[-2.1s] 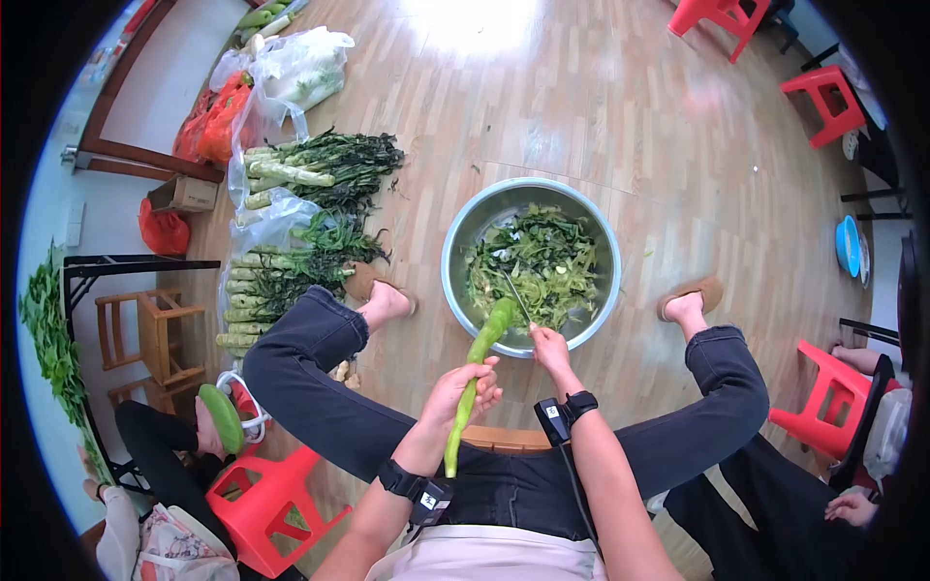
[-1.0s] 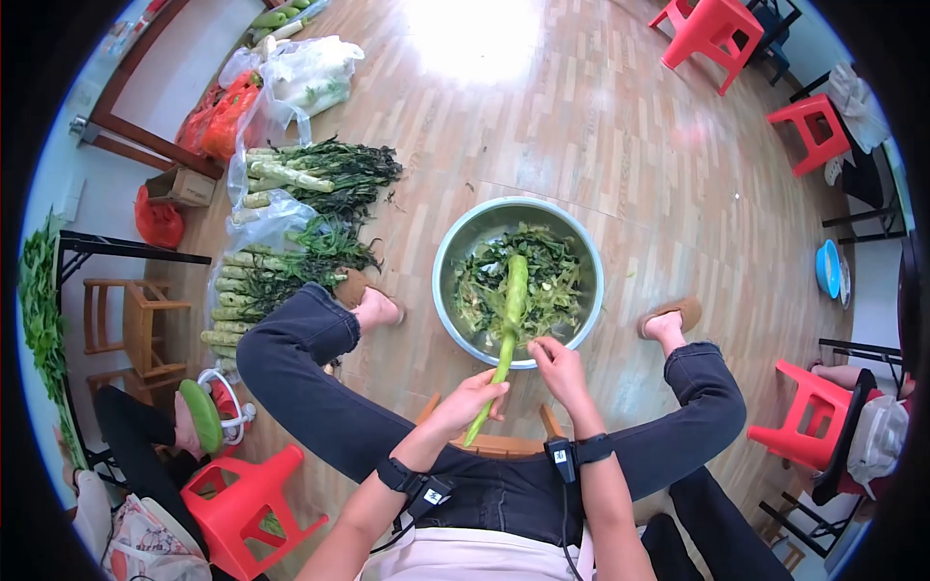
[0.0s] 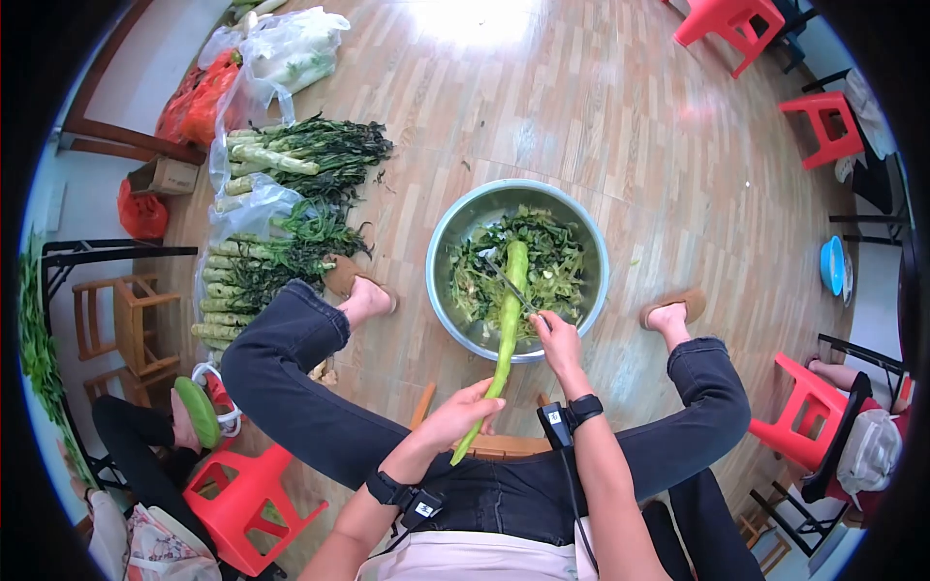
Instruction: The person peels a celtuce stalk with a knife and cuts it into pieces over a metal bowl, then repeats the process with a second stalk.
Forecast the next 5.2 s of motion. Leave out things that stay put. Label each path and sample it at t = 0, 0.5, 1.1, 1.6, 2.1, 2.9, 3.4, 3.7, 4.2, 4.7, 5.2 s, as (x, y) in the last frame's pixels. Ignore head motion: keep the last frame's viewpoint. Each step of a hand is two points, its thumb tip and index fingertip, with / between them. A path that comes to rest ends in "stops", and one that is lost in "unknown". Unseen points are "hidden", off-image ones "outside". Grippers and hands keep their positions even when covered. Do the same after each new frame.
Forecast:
peeled green celtuce stalk: (506, 352) (508, 348) (507, 344) (508, 343) (511, 344) (540, 346) (512, 373) (490, 370) stops
steel kitchen knife: (519, 296) (512, 293) (515, 297) (516, 290) (526, 279) (550, 296) (538, 326) (499, 343) (499, 312) (501, 317) (504, 308)
left hand: (502, 402)/(510, 384) (502, 397)/(512, 381) (501, 390)/(513, 375) (502, 388)/(515, 372) (505, 391)/(518, 374) (529, 323)/(548, 324) (521, 367)/(523, 367) (503, 372)/(506, 371) (508, 374)/(513, 364) stops
right hand: (532, 318)/(539, 317) (527, 316)/(530, 315) (530, 314)/(532, 313) (527, 310)/(530, 310) (533, 301)/(536, 304) (559, 320)/(551, 325) (551, 335)/(553, 332) (531, 362)/(537, 354) (526, 330)/(534, 328) (523, 333)/(528, 331) (520, 319)/(527, 318)

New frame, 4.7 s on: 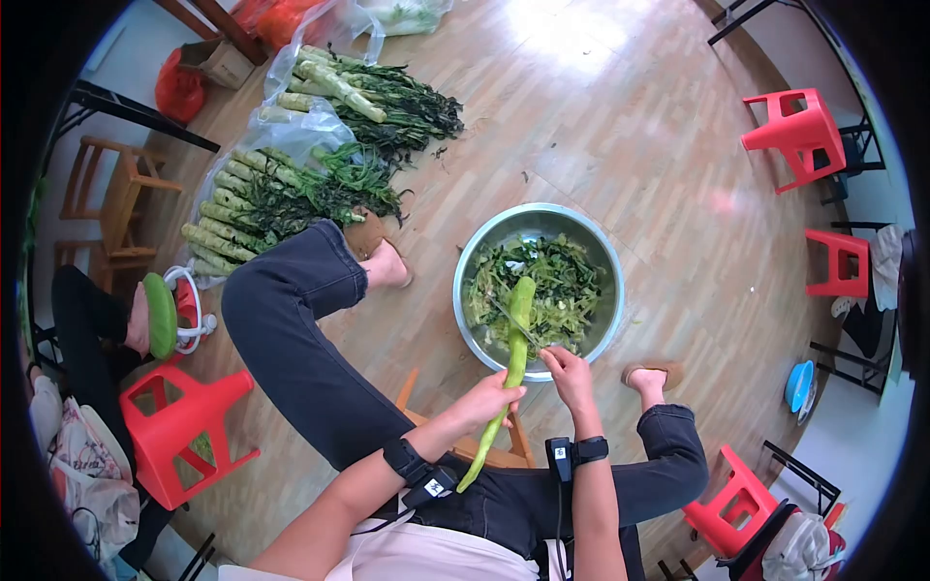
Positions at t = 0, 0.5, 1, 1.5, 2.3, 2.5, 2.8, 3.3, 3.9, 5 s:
peeled green celtuce stalk: (513, 379) (513, 378) (512, 369) (511, 368) (512, 364) (513, 364) (514, 363) (512, 366) (511, 361) (524, 375)
steel kitchen knife: (526, 333) (527, 324) (520, 309) (522, 298) (527, 301) (523, 295) (530, 293) (533, 309) (520, 293) (551, 340)
left hand: (526, 390)/(528, 379) (524, 395)/(525, 377) (523, 389)/(523, 370) (521, 387)/(521, 367) (522, 381)/(520, 361) (524, 383)/(522, 364) (525, 381)/(524, 363) (524, 383)/(523, 365) (522, 375)/(523, 364) (539, 385)/(540, 374)
right hand: (544, 354)/(545, 353) (541, 340)/(544, 341) (534, 325)/(539, 326) (531, 312)/(537, 318) (536, 312)/(543, 321) (537, 308)/(544, 316) (537, 302)/(538, 312) (545, 316)/(548, 324) (534, 307)/(542, 314) (561, 350)/(552, 354)

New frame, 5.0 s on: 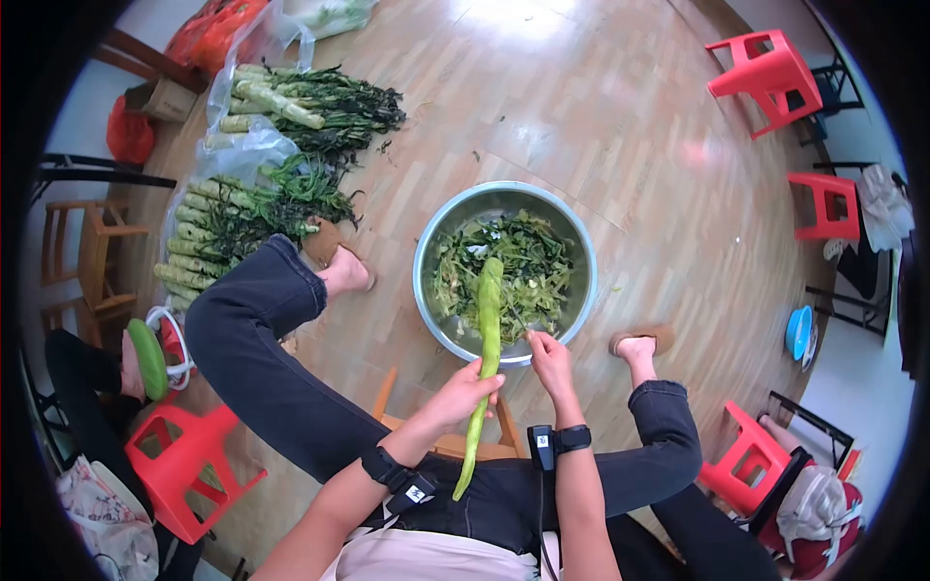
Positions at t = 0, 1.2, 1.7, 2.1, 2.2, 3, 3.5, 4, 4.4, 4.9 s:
peeled green celtuce stalk: (488, 370) (505, 401) (546, 387) (572, 374) (561, 371) (540, 290) (497, 305) (506, 315) (499, 321) (493, 326)
steel kitchen knife: (520, 325) (520, 321) (568, 314) (573, 326) (569, 317) (551, 334) (570, 337) (553, 349) (543, 352) (526, 352)
left hand: (504, 380)/(506, 366) (511, 424)/(515, 380) (572, 402)/(563, 374) (563, 372)/(564, 378) (533, 348)/(537, 353) (565, 259)/(563, 219) (510, 331)/(503, 294) (501, 338)/(504, 301) (494, 344)/(492, 311) (488, 349)/(490, 316)
right hand: (531, 334)/(524, 339) (533, 350)/(532, 350) (560, 338)/(543, 344) (568, 338)/(545, 347) (563, 333)/(543, 339) (516, 344)/(554, 295) (579, 385)/(586, 368) (558, 390)/(574, 373) (551, 392)/(566, 375) (540, 391)/(556, 374)

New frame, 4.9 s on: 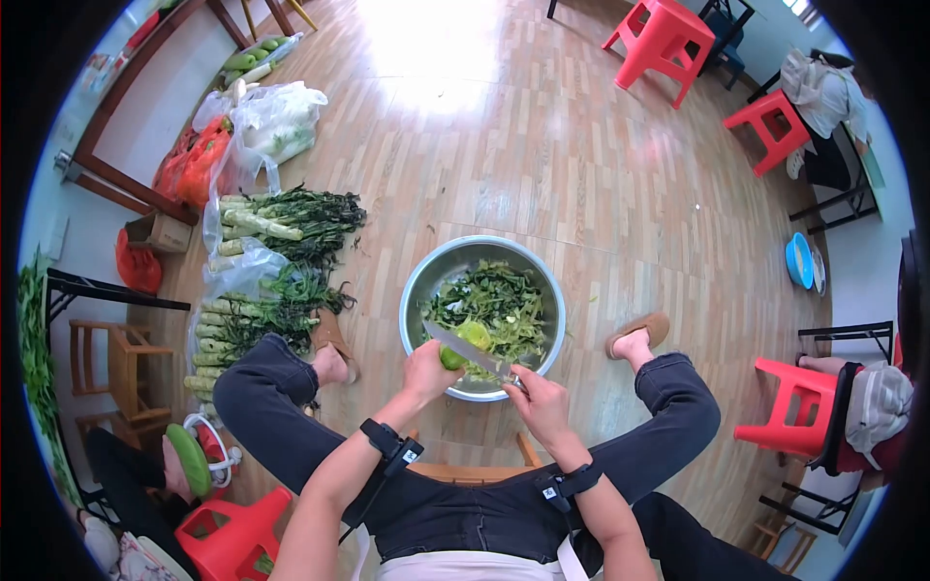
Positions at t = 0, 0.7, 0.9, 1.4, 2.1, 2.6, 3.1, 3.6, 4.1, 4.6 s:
peeled green celtuce stalk: (459, 350) (463, 366) (454, 379) (456, 367) (451, 359) (439, 376) (450, 366) (448, 370) (437, 381) (440, 383)
steel kitchen knife: (481, 357) (479, 352) (517, 362) (478, 362) (476, 360) (476, 361) (492, 342) (460, 378) (464, 371) (471, 366)
left hand: (461, 370)/(454, 343) (476, 384)/(474, 353) (484, 385)/(481, 358) (473, 379)/(470, 355) (468, 372)/(461, 348) (465, 377)/(462, 351) (473, 374)/(466, 348) (465, 376)/(452, 352) (465, 383)/(455, 363) (467, 387)/(462, 363)
right hand: (505, 387)/(514, 369) (500, 386)/(516, 382) (521, 372)/(530, 378) (499, 394)/(513, 392) (493, 391)/(510, 390) (494, 387)/(509, 386) (505, 374)/(515, 385) (482, 401)/(499, 396) (485, 396)/(505, 394) (488, 389)/(508, 389)

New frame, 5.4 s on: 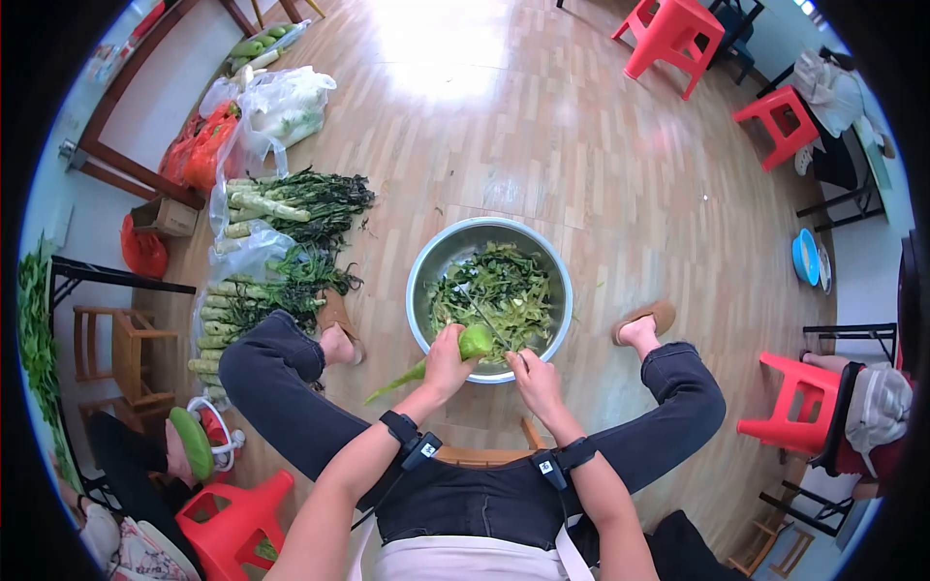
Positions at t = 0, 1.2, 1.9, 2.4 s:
steel kitchen knife: (497, 334) (505, 319) (504, 317) (518, 298)
left hand: (477, 356)/(464, 332) (485, 367)/(480, 357) (472, 383)/(475, 350) (483, 363)/(472, 335)
right hand: (510, 356)/(522, 370) (490, 370)/(497, 357) (489, 371)/(495, 356) (510, 351)/(514, 334)

